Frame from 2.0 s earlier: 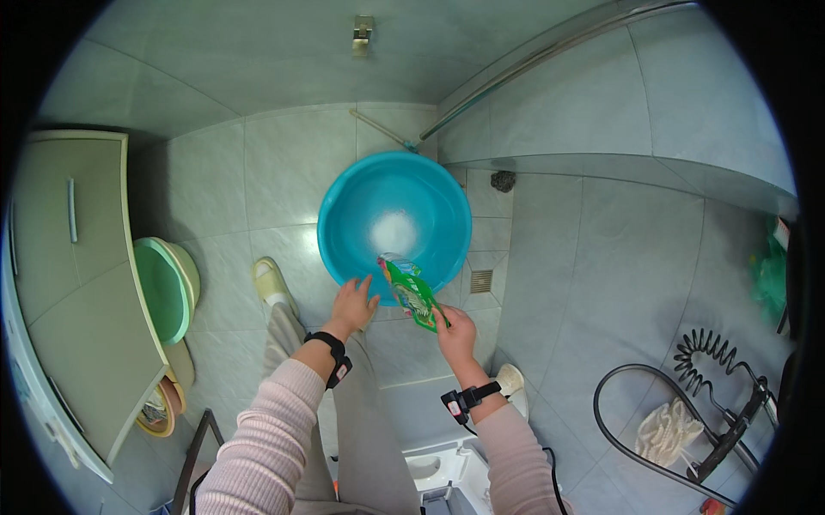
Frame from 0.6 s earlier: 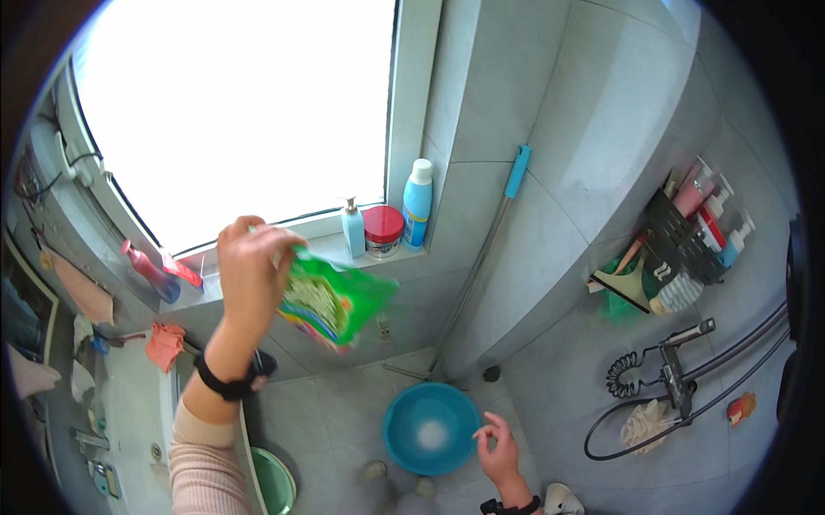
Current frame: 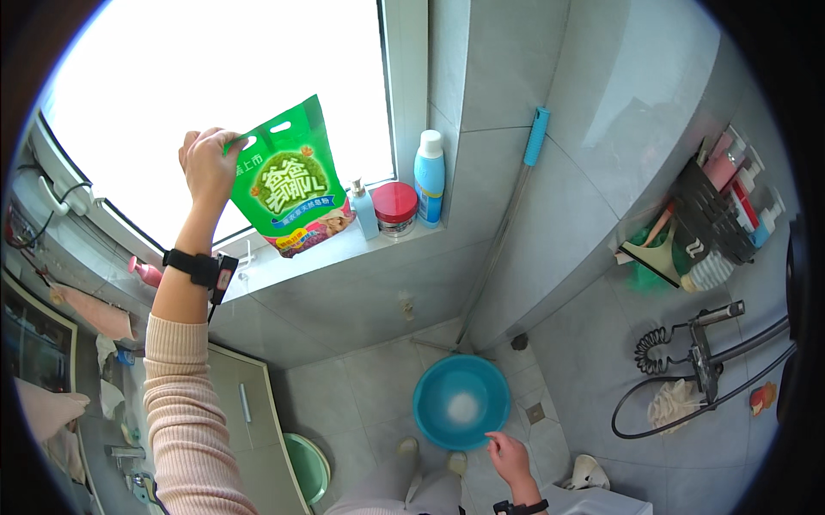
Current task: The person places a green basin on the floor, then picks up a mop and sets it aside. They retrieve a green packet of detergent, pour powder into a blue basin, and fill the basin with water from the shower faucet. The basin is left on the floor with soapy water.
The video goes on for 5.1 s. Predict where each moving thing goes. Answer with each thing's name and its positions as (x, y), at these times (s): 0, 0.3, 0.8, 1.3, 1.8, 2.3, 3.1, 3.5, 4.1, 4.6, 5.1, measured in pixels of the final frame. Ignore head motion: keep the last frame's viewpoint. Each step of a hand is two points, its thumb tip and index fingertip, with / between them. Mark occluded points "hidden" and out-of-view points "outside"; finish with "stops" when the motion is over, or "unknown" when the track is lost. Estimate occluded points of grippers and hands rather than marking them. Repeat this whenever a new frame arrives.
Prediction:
green detergent packet: (289, 180) (287, 209) (378, 370) (399, 347) (355, 319) (274, 226) (281, 170) (302, 183) (334, 208) (312, 195) (289, 205)
left hand: (243, 140)/(236, 139) (246, 168)/(245, 165) (360, 339)/(366, 331) (313, 254)/(310, 249) (309, 246)/(308, 244) (242, 252)/(241, 248) (238, 272)/(235, 265) (318, 271)/(314, 250) (349, 252)/(334, 242) (345, 236)/(317, 209) (306, 212)/(295, 210)
right hand: (492, 444)/(490, 438) (488, 441)/(486, 436) (416, 369)/(416, 342) (446, 367)/(454, 369) (414, 339)/(421, 340) (337, 234)/(342, 228) (313, 146)/(314, 143) (317, 147)/(319, 145) (378, 180)/(385, 157) (452, 400)/(452, 401) (503, 458)/(502, 460)

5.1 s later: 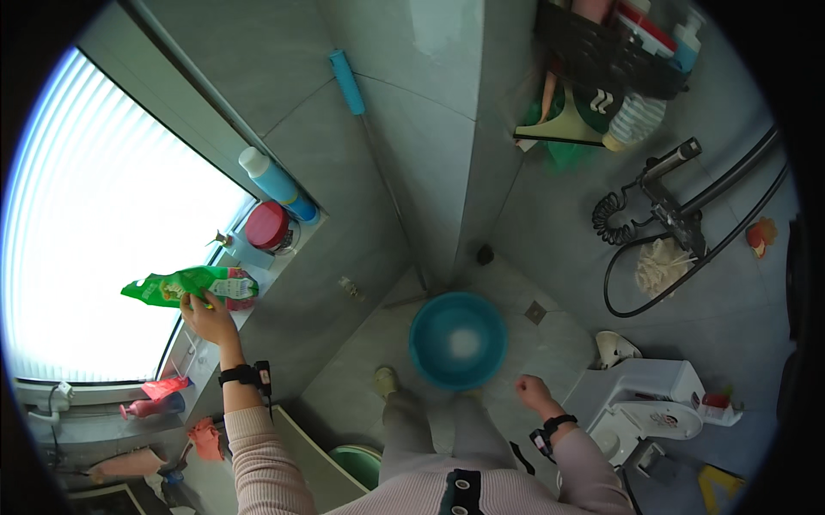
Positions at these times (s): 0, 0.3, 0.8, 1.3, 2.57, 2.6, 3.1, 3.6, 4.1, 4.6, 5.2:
green detergent packet: (193, 287) (188, 292) (190, 265) (196, 270) stops
blue plastic basin: (458, 341) (458, 341) (458, 341) (458, 341) (507, 311) (509, 308) (521, 282) (518, 287) (526, 297) (511, 286) (524, 314)
left hand: (205, 288)/(197, 292) (193, 286)/(184, 284) (234, 276)/(222, 277) (418, 407)/(409, 403) (469, 367)/(462, 366) (472, 363)/(466, 363) (510, 347)/(505, 348) (501, 357)/(495, 359) (495, 373)/(491, 372) (496, 326)/(492, 329) (491, 373)/(487, 368)
right hand: (518, 388)/(519, 390) (548, 398)/(549, 399) (538, 406)/(539, 407) (493, 388)/(498, 390) (599, 337)/(606, 328) (619, 309)/(625, 297) (636, 225)/(644, 201) (665, 292)/(670, 272) (609, 339)/(606, 333) (585, 337)/(581, 334) (602, 351)/(611, 341)

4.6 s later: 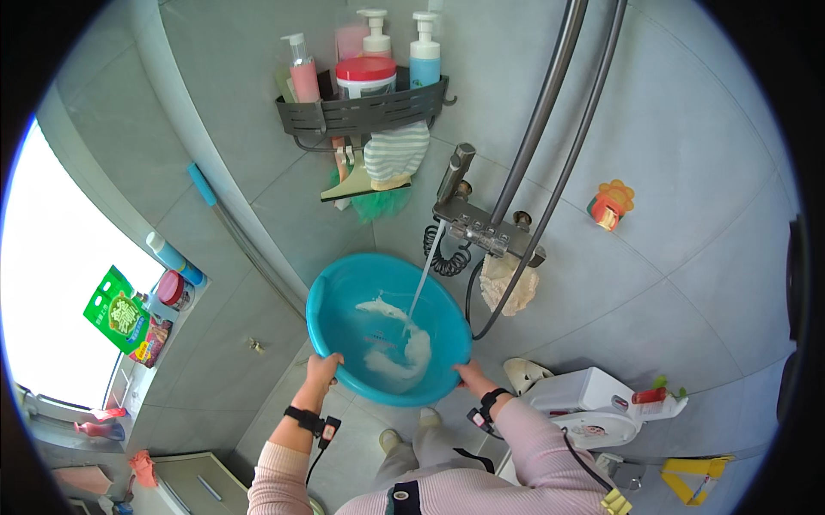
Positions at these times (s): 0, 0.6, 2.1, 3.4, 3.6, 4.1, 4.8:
blue plastic basin: (388, 330) (409, 353) (393, 355) (392, 333) (393, 333) (393, 332) (380, 339)
left hand: (339, 358)/(337, 362) (363, 405)/(361, 402) (351, 398)/(347, 397) (350, 383)/(344, 380) (348, 383)/(341, 381) (349, 388)/(344, 389) (331, 376)/(329, 377)
right hand: (453, 364)/(452, 362) (472, 374)/(484, 365) (515, 328)/(515, 335) (530, 238)/(527, 246) (527, 239)/(527, 245) (541, 258)/(528, 271) (452, 327)/(467, 320)

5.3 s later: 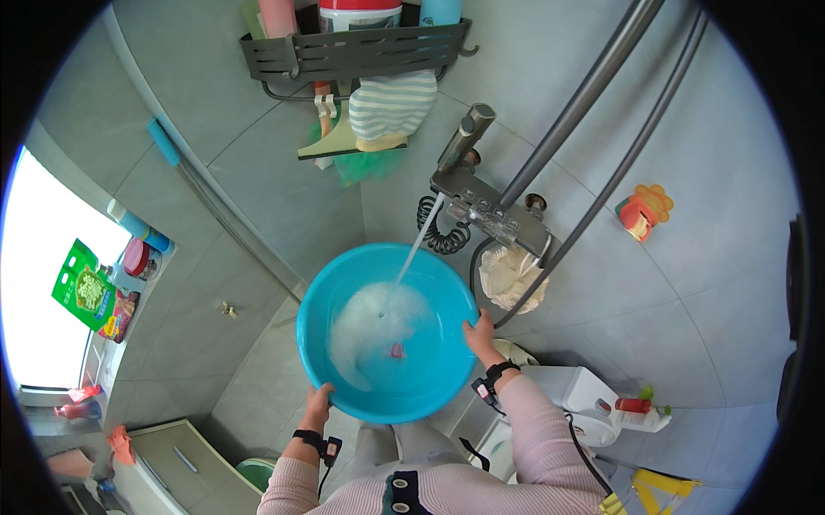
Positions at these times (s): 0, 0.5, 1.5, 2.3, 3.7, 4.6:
blue plastic basin: (388, 332) (361, 334) (370, 344) (364, 331) (383, 337) (365, 344)
left hand: (329, 384)/(327, 382) (290, 366)/(289, 368) (304, 386)/(306, 384) (282, 329)/(275, 333) (305, 336)/(300, 340) (297, 345)/(294, 348)
right hand: (463, 320)/(475, 310) (440, 327)/(450, 323) (443, 328)/(454, 318) (440, 318)/(447, 310) (449, 329)/(453, 325) (436, 334)/(444, 329)

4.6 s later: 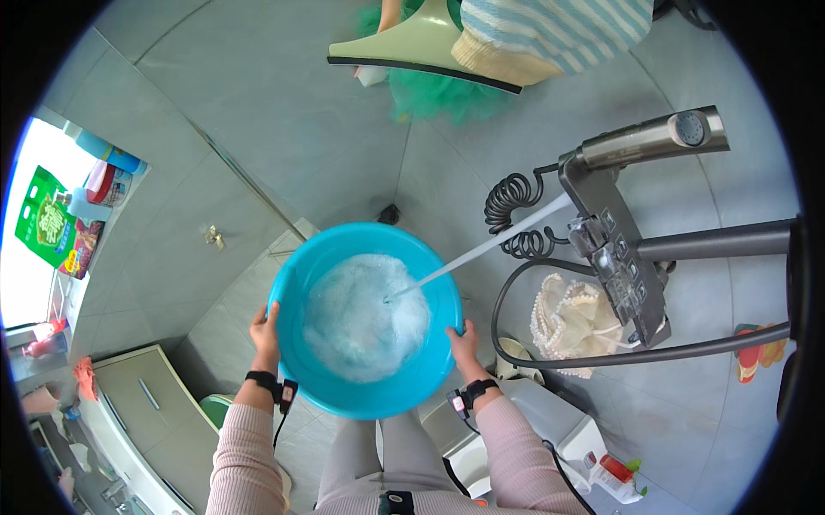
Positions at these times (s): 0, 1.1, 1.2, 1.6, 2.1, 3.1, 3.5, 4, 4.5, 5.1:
blue plastic basin: (366, 321) (377, 291) (373, 289) (379, 308) (380, 307) (371, 307) (378, 318) (368, 322) (383, 319) (367, 318)
left hand: (283, 306)/(280, 305) (282, 298)/(285, 290) (278, 288)/(281, 279) (283, 299)/(294, 305) (286, 296)/(291, 291) (271, 301)/(284, 302) (281, 325)/(296, 329) (262, 305)/(277, 312) (289, 320)/(301, 327) (259, 324)/(279, 325)
right hand: (453, 328)/(462, 324) (469, 302)/(476, 295) (467, 300)/(472, 295) (468, 299)/(476, 294) (470, 313)/(476, 310) (462, 313)/(469, 309) (464, 311)/(473, 301) (457, 315)/(465, 311) (463, 314)/(472, 308) (454, 312)/(460, 308)

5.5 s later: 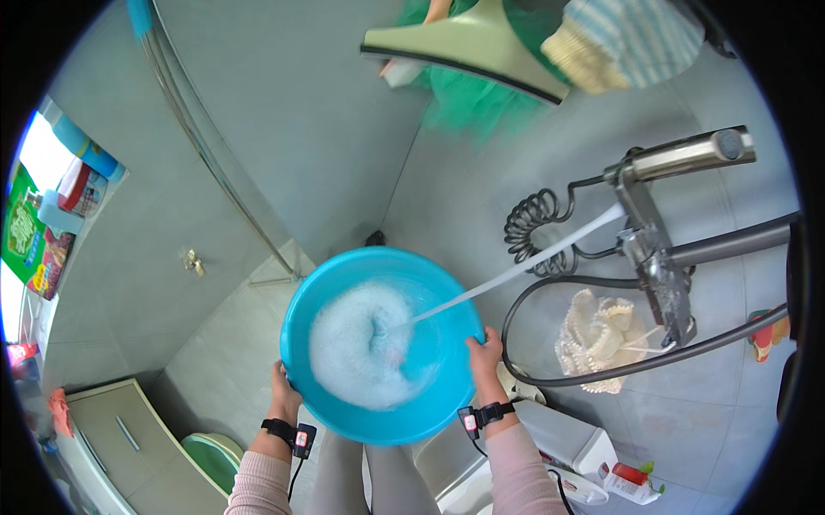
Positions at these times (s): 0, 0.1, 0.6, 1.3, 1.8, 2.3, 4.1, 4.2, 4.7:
blue plastic basin: (382, 345) (378, 344) (357, 352) (368, 363) (371, 340) (359, 354) (373, 353) (369, 359) (377, 360)
left hand: (278, 360)/(292, 359) (273, 356)/(287, 355) (256, 353)/(269, 349) (284, 362)/(286, 367) (294, 352)/(295, 353) (271, 352)/(279, 352) (271, 349)/(288, 348) (271, 353)/(285, 352) (283, 352)/(297, 353)
right hand: (470, 337)/(475, 332) (466, 342)/(471, 337) (444, 353)/(447, 353) (442, 344)/(445, 341) (450, 344)/(455, 343) (444, 347)/(446, 351) (455, 360)/(460, 361) (450, 365)/(455, 368) (459, 361)/(462, 362)

